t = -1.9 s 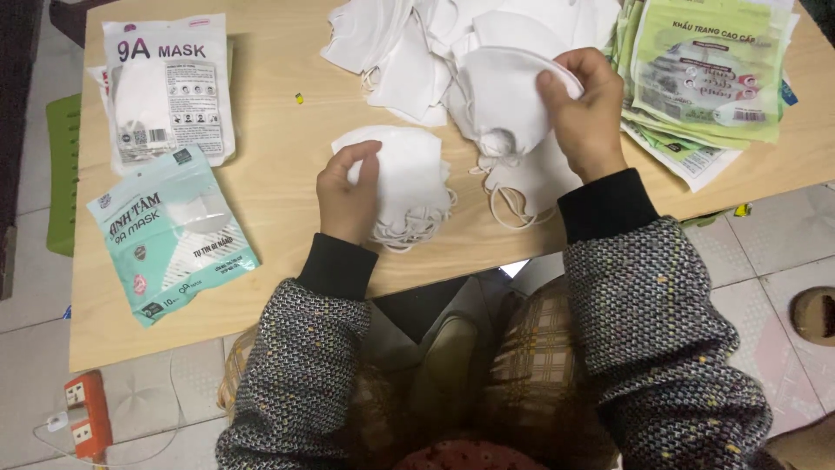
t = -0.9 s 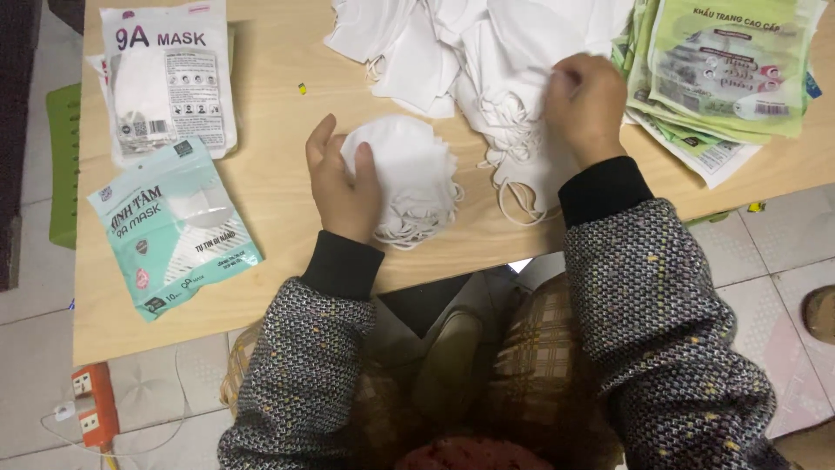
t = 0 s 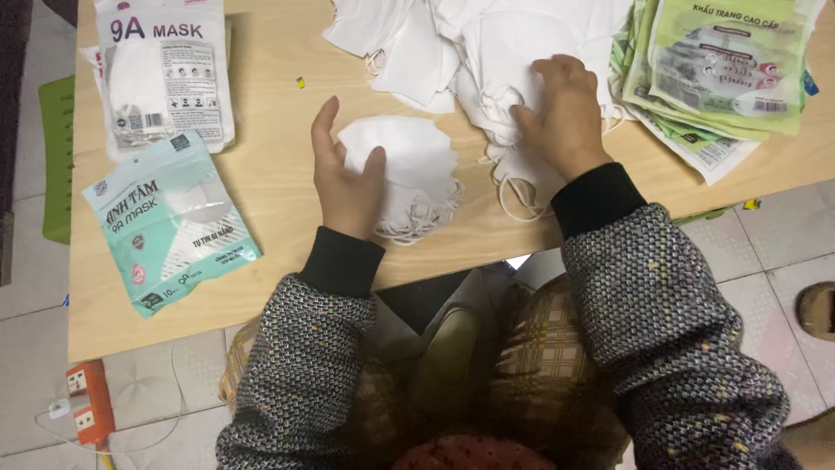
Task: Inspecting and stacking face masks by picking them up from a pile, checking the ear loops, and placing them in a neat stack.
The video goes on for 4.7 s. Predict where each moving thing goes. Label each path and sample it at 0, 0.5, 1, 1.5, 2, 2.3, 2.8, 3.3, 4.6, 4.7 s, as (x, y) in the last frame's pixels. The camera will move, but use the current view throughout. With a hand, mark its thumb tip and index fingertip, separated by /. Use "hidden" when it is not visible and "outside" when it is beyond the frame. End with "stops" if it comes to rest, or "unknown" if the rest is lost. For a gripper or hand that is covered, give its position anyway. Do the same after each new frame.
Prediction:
white face mask: (514, 55) (537, 46) (415, 163) (411, 167) (411, 167) (411, 167) hidden hidden hidden hidden
white face mask: hidden hidden (521, 58) (521, 58) (524, 53) (440, 109) (405, 162) (393, 139) hidden hidden
white face mask: hidden hidden hidden hidden hidden (509, 67) (509, 67) (511, 61) (400, 149) (401, 148)
left hand: (373, 154)/(334, 102) (376, 137)/(382, 132) (378, 148)/(379, 135) (377, 151)/(385, 143) (385, 161)/(393, 154) (350, 107)/(395, 140) (363, 136)/(366, 131) (348, 130)/(353, 116) (364, 144)/(369, 133) (364, 149)/(362, 125)
right hand: (518, 109)/(537, 66) (562, 59)/(551, 60) (444, 173)/(433, 164) (533, 107)/(540, 74) (543, 83)/(544, 79) (475, 134)/(471, 124) (510, 120)/(529, 69) (537, 84)/(539, 81) (510, 124)/(536, 81) (514, 118)/(544, 69)

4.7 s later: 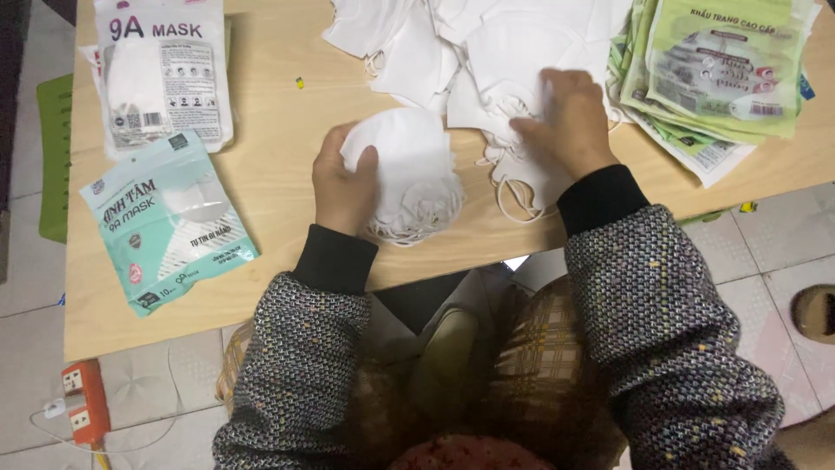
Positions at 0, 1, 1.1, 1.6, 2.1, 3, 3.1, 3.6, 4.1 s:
white face mask: (517, 55) (529, 60) (524, 73) (429, 146) (423, 138) (427, 140) (426, 140) hidden hidden
white face mask: hidden hidden hidden (532, 107) (521, 101) (526, 58) (499, 79) (413, 161) (412, 159)
left hand: (365, 152)/(364, 128) (381, 156)/(392, 145) (381, 151)/(393, 144) (394, 147)/(397, 147) (385, 154)/(381, 146) (378, 153)/(387, 154) (372, 140)/(387, 161) (374, 158)/(378, 150) (367, 154)/(377, 147)
right hand: (514, 122)/(544, 75) (591, 49)/(578, 50) (603, 45)/(595, 48) (446, 166)/(434, 169) (524, 128)/(515, 107) (560, 75)/(548, 48) (522, 102)/(511, 74) (451, 171)/(445, 137) (465, 118)/(472, 105)

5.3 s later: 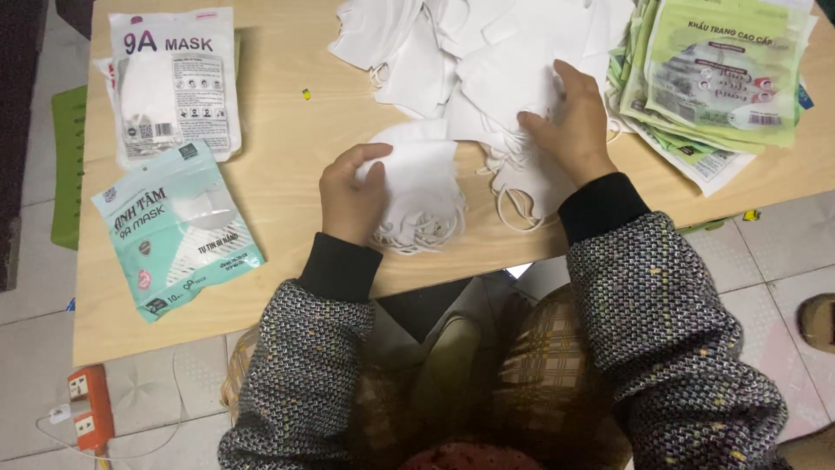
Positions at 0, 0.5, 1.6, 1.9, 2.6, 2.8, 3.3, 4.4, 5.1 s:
white face mask: (506, 78) (514, 77) (405, 164) (410, 165) hidden hidden hidden hidden hidden
white face mask: hidden hidden (499, 81) (505, 78) (412, 148) (412, 155) (411, 155) hidden hidden
white face mask: hidden hidden hidden hidden (475, 78) (477, 86) (470, 92) (419, 142) (409, 158)
left hand: (375, 166)/(388, 153) (374, 164)/(390, 155) (372, 166)/(352, 132) (375, 165)/(384, 154) (377, 155)/(381, 161) (377, 157)/(383, 162) (377, 158)/(383, 165) (399, 148)/(391, 130) (384, 169)/(356, 109)
right hand: (522, 115)/(561, 63) (566, 75)/(566, 72) (522, 100)/(564, 58) (544, 85)/(552, 80) (497, 119)/(500, 119) (507, 116)/(529, 97) (496, 129)/(505, 70) (467, 140)/(471, 128) (463, 141)/(471, 100)

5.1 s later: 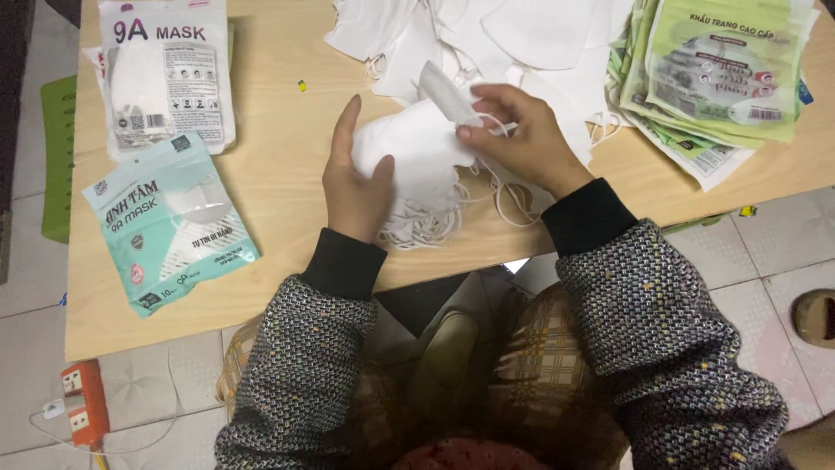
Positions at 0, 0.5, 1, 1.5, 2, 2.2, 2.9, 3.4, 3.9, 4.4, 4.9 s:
stack of white face masks: (417, 196) (417, 196) (417, 196) (417, 196) (417, 196) (417, 196) (417, 196) (417, 196) (399, 179) (389, 176) (523, 100)
white face mask: (450, 98) (458, 100) (474, 117) (481, 103) (421, 131) (417, 133) (433, 124) (427, 128) (246, 81) (260, 85) (353, 126)
left hand: (382, 162)/(353, 101) (380, 133)/(386, 132) (378, 151)/(362, 106) (378, 158)/(394, 147) (384, 120)/(404, 143) (376, 143)/(389, 142) (371, 135)/(381, 132) (391, 132)/(392, 128) (220, 118)/(216, 98) (229, 114)/(230, 102) (324, 132)/(318, 129)
right hand: (463, 134)/(470, 92) (487, 111)/(484, 98) (491, 124)/(494, 100) (506, 112)/(504, 102) (454, 156)/(456, 157) (434, 193)/(428, 158) (496, 108)/(502, 104) (469, 115)/(475, 108) (390, 219)/(414, 113) (395, 199)/(400, 115) (506, 140)/(582, 37)

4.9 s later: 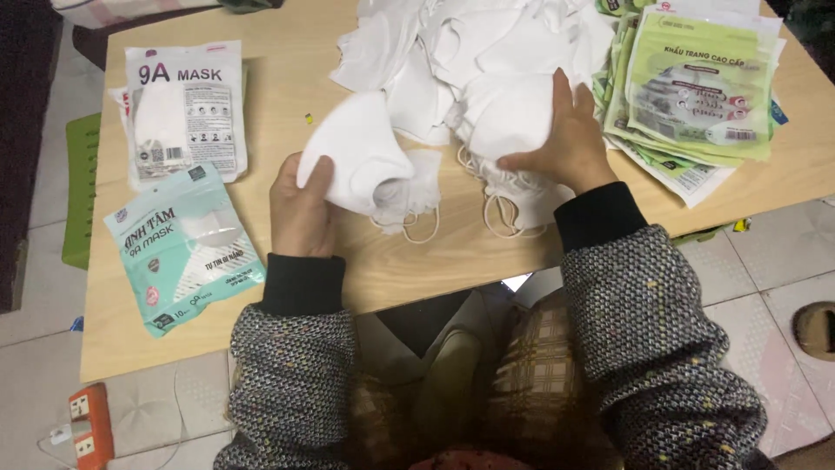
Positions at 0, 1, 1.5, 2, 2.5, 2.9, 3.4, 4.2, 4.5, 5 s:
stack of white face masks: (511, 128) (497, 142) stops
white face mask: (355, 154) (313, 188) (359, 189) (330, 177) (337, 165) (332, 183) hidden hidden hidden hidden
white face mask: (415, 185) (415, 185) (401, 184) (392, 184) (392, 166) (393, 156) (312, 176) (295, 179) (310, 188) hidden
white face mask: hidden hidden hidden hidden (381, 198) (381, 198) (381, 198) (391, 203) (405, 142) (386, 188)
left hand: (328, 160)/(322, 158) (277, 181)/(225, 133) (346, 175)/(300, 141) (297, 170)/(319, 154) (302, 155)/(303, 152) (315, 152)/(330, 180) (289, 162)/(291, 150) (277, 170)/(281, 148) (297, 143)/(318, 155) (353, 175)/(332, 132)
right hand: (499, 164)/(565, 70) (422, 154)/(410, 142) (392, 217)/(373, 188) (417, 197)/(412, 183) (451, 150)/(451, 142) (459, 150)/(458, 139) (397, 194)/(393, 169) (428, 214)/(436, 215) (440, 166)/(439, 155) (506, 126)/(522, 95)

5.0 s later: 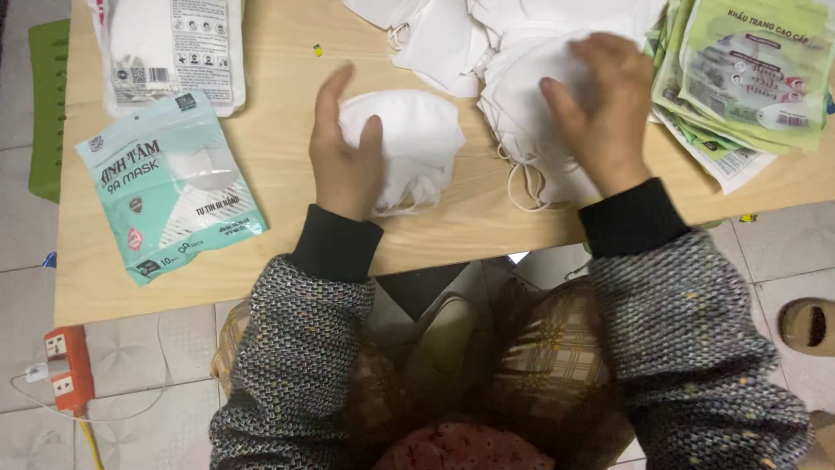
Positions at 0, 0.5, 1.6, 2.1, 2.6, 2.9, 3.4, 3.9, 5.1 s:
white face mask: (532, 85) (539, 86) (433, 138) (431, 139) hidden hidden hidden hidden hidden
white face mask: hidden hidden (537, 95) (536, 93) (458, 130) (433, 138) (431, 136) (431, 136) hidden
white face mask: hidden hidden hidden hidden hidden (525, 93) (525, 93) (539, 79) (423, 129)
left hand: (367, 124)/(349, 69) (382, 132)/(399, 119) (391, 129)/(395, 89) (389, 131)/(403, 120) (425, 126)/(423, 121) (395, 128)/(400, 120) (393, 133)/(409, 122) (387, 130)/(398, 119) (381, 133)/(393, 121)
right hand: (545, 83)/(570, 49) (559, 84)/(608, 21) (546, 95)/(595, 44) (578, 75)/(590, 69) (495, 107)/(508, 113) (543, 84)/(571, 62) (545, 102)/(592, 46) (577, 63)/(594, 54) (592, 53)/(604, 56)

